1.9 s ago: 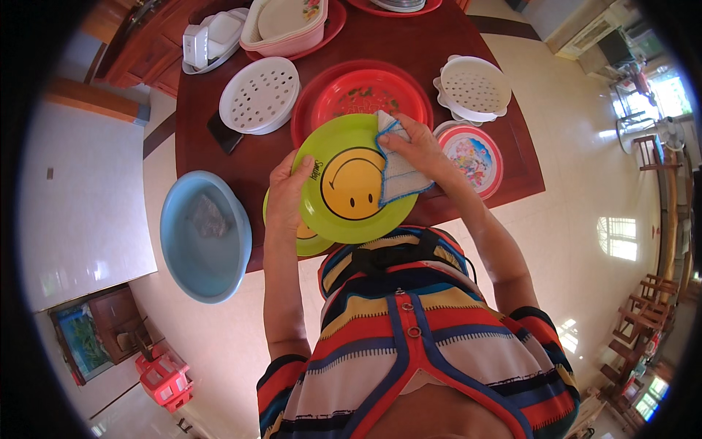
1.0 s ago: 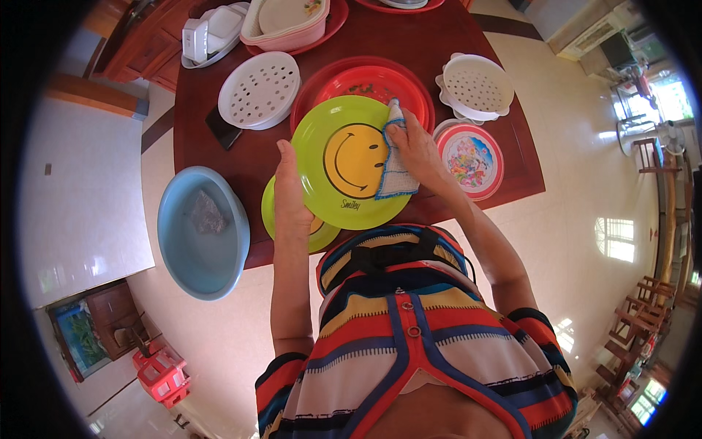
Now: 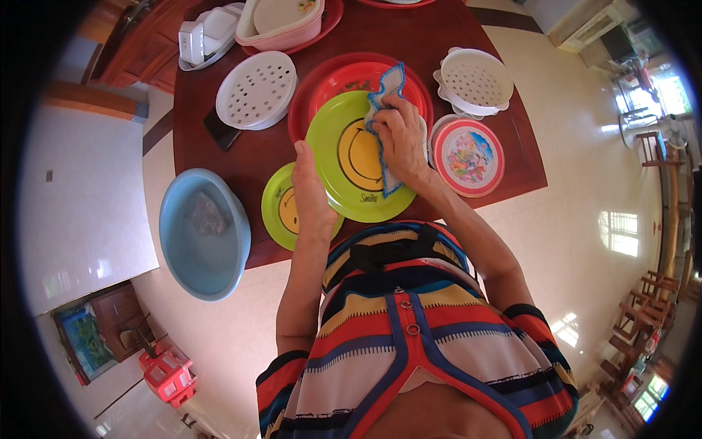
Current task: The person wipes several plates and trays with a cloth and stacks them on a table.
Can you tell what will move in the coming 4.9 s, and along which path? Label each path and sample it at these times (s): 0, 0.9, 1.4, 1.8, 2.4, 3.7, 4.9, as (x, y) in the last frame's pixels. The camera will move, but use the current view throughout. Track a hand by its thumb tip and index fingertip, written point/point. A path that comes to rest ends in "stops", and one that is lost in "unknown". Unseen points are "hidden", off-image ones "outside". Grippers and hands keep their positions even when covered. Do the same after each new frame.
green smiley plate with white underside: (364, 156) (344, 153) (377, 153) (356, 143) (347, 154) (334, 155) (303, 211)
white cloth with blue trim: (389, 123) (401, 152) (431, 145) (427, 141) (371, 129) (347, 130) (400, 165)
left hand: (296, 141)/(328, 131) (271, 147)/(300, 135) (356, 201)/(373, 162) (343, 169)/(351, 162) (283, 156)/(312, 144) (281, 160)/(308, 154) (337, 240)/(320, 216)
right hand: (376, 127)/(378, 117) (389, 130)/(392, 114) (422, 113)/(414, 113) (435, 110)/(418, 104) (358, 129)/(353, 94) (341, 130)/(332, 95) (413, 129)/(397, 127)

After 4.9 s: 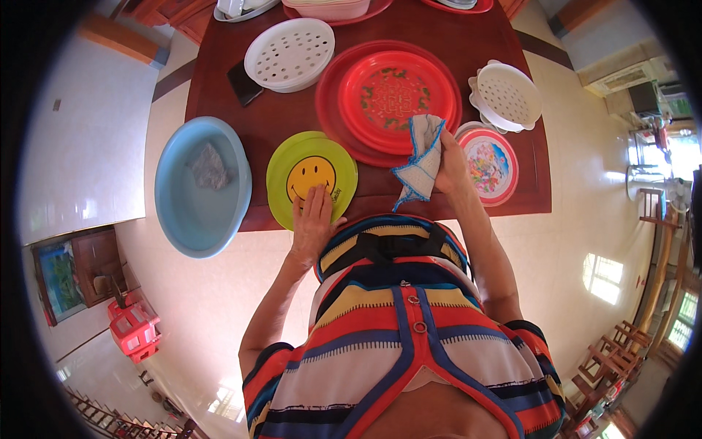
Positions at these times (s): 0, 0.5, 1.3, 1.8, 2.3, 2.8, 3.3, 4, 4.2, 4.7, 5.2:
white cloth with blue trim: (420, 159) (423, 147) (401, 114) (407, 78) (423, 79) (386, 103) (424, 79) (397, 83) (403, 100) (427, 113) (436, 123)
red round tray with floral pattern: (395, 101) (395, 101) (397, 100) (397, 100) (401, 100) (391, 92) (409, 108) (420, 139) (415, 135) (384, 99) (379, 111)
left hand: (340, 220)/(328, 192) (336, 211)/(326, 187) (352, 110)/(336, 101) (353, 113)/(341, 104) (356, 100)/(346, 90) (339, 79)/(346, 73) (346, 92)/(363, 87) (359, 99)/(378, 97) (367, 97)/(379, 89) (333, 87)/(335, 66) (328, 89)/(330, 62)
right hand: (441, 127)/(425, 121) (441, 113)/(423, 112) (394, 142)/(384, 124) (401, 93)/(390, 76) (417, 87)/(412, 77) (375, 125)/(366, 105) (399, 84)/(400, 64) (388, 101)/(380, 74) (391, 94)/(389, 66) (426, 92)/(440, 89) (431, 104)/(440, 91)

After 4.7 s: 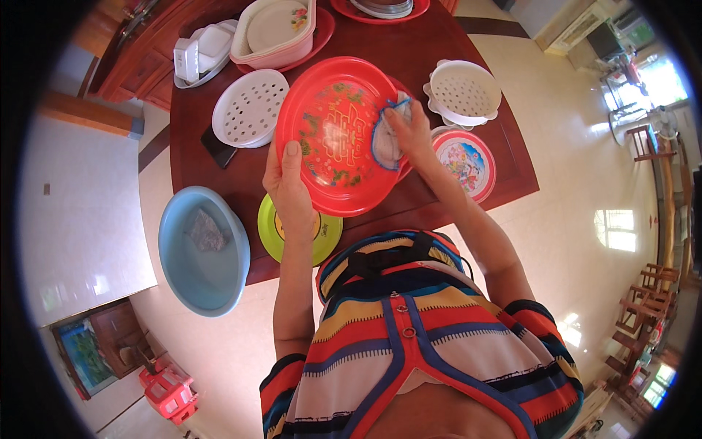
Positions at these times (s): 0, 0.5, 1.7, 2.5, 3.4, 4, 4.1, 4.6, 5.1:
white cloth with blue trim: (389, 134) (399, 142) (366, 149) (377, 160) (361, 138) (319, 173) (328, 186) (332, 131) (342, 186)
red round tray with floral pattern: (341, 136) (339, 150) (327, 143) (330, 150) (352, 161) (337, 152) (320, 146) (331, 164) (310, 155)
left hand: (288, 143)/(286, 121) (283, 148)/(280, 118) (269, 149)/(285, 132) (273, 156)/(289, 139) (289, 155)/(307, 141) (274, 159)/(290, 143) (262, 161)/(277, 143) (270, 165)/(292, 150) (250, 165)/(271, 147)
right hand: (382, 114)/(396, 106) (389, 125)/(395, 109) (379, 165)/(365, 151) (380, 164)/(370, 151) (360, 155)/(354, 124) (333, 206)/(317, 188) (342, 212)/(326, 197) (335, 148)/(322, 124) (360, 198)/(339, 191)

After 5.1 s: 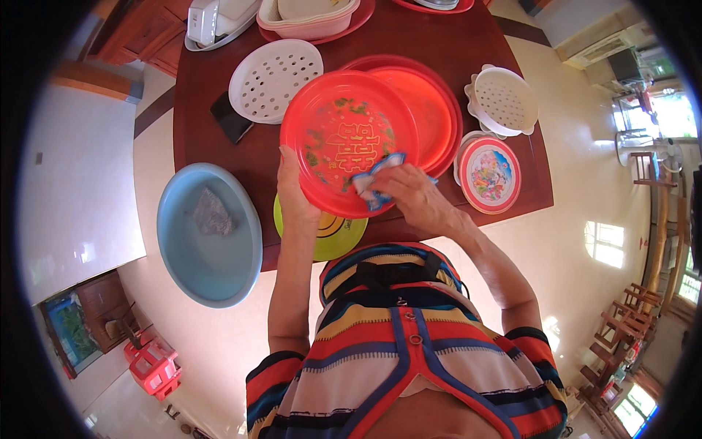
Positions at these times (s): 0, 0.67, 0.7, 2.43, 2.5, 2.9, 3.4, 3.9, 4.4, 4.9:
white cloth with blue trim: (380, 181) (342, 164) (348, 171) (426, 151) (425, 152) (426, 152) (419, 142) (366, 115) (402, 134) (394, 98)
red round tray with floral pattern: (351, 144) (355, 138) (350, 136) (281, 83) stops
plain orange round tray: (404, 119) (404, 119) (404, 119) (404, 119) (404, 119) (401, 117) (406, 116) (409, 124) (401, 111) (424, 125)
left hand: (280, 146)/(304, 128) (283, 145)/(313, 126) (278, 144)/(306, 124) (320, 134)/(310, 130) (336, 135)/(323, 128) (343, 134)/(332, 127) (349, 116)/(344, 111) (336, 121)/(353, 114) (325, 113)/(336, 99) (337, 119)/(353, 109)
right hand: (397, 196)/(376, 186) (364, 194)/(336, 184) (369, 199)/(341, 190) (445, 139)/(425, 134) (441, 136)/(422, 132) (438, 139)/(423, 133) (419, 145)/(411, 132) (369, 139)/(359, 118) (405, 152)/(404, 126) (394, 116)/(395, 88)

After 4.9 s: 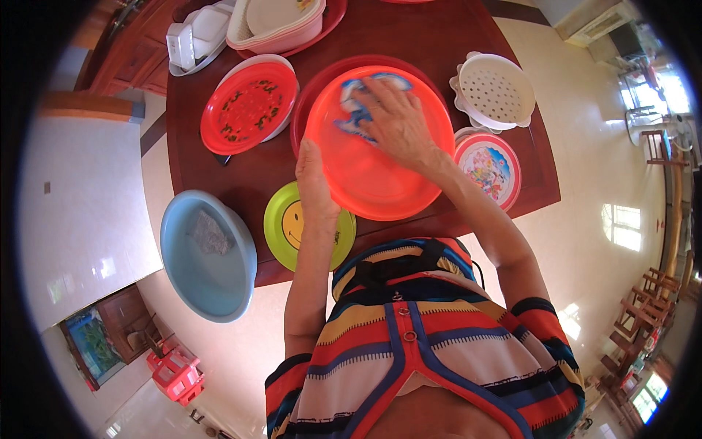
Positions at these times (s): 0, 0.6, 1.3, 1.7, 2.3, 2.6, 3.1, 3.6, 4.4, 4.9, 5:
white cloth with blue trim: (365, 105) (346, 153) (373, 177) (397, 108) (396, 128) (366, 138) (395, 138) (362, 120) (350, 139) (401, 95) (407, 101)
plain orange round tray: (380, 143) (382, 144) (355, 142) (388, 156) (368, 151) (395, 161) (364, 151) (389, 165) (395, 159) (376, 154) (367, 149)
left hand: (303, 140)/(323, 124) (304, 141)/(326, 128) (279, 149)/(297, 130) (315, 154)/(335, 138) (299, 157)/(313, 135) (328, 156)/(345, 147) (295, 156)/(311, 136) (315, 156)/(335, 141) (320, 151)/(337, 135) (327, 159)/(321, 133) (320, 161)/(310, 133)
right hand: (368, 125)/(364, 95) (355, 168)/(340, 150) (385, 192)/(369, 179) (390, 128)/(386, 102) (402, 144)/(397, 122) (376, 156)/(360, 129) (403, 158)/(394, 131) (372, 145)/(355, 127) (355, 163)/(351, 124) (398, 97)/(410, 79) (403, 101)/(417, 88)

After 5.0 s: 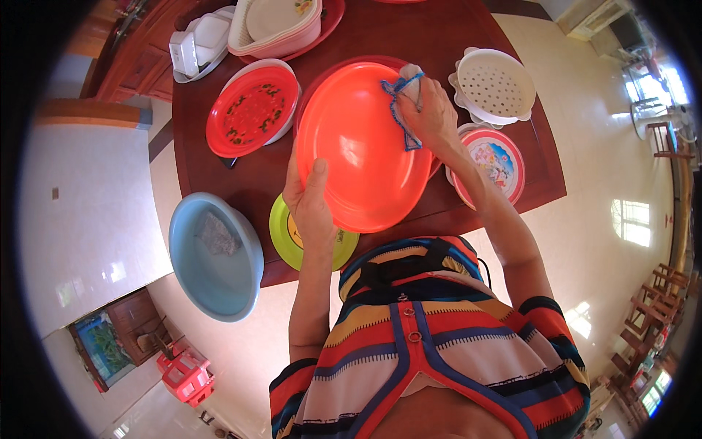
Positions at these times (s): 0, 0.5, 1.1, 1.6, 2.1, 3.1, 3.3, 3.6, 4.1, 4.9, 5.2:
white cloth with blue trim: (406, 99) (398, 98) (389, 163) (370, 126) (348, 127) (348, 173) (380, 191) (406, 122) (352, 199) (343, 190) (361, 182)
plain orange round tray: (365, 147) (375, 168) (344, 144) (379, 151) (388, 153) (384, 152) (360, 143) (365, 147) (360, 147) (365, 145) (313, 133)
left hand: (319, 160)/(309, 134) (342, 165)/(319, 121) (292, 146)/(286, 123) (318, 147)/(320, 127) (316, 144)/(327, 129) (317, 149)/(328, 132) (297, 145)/(305, 127) (303, 147)/(314, 129) (294, 150)/(304, 131) (296, 150)/(307, 133) (243, 151)/(246, 134)
right hand: (402, 99)/(415, 86) (399, 104)/(402, 83) (401, 180)/(389, 161) (384, 141)/(377, 119) (362, 146)/(347, 130) (371, 184)/(349, 178) (398, 196)/(378, 193) (414, 124)/(403, 110) (380, 202)/(356, 200) (365, 200)/(342, 192) (374, 187)/(358, 174)

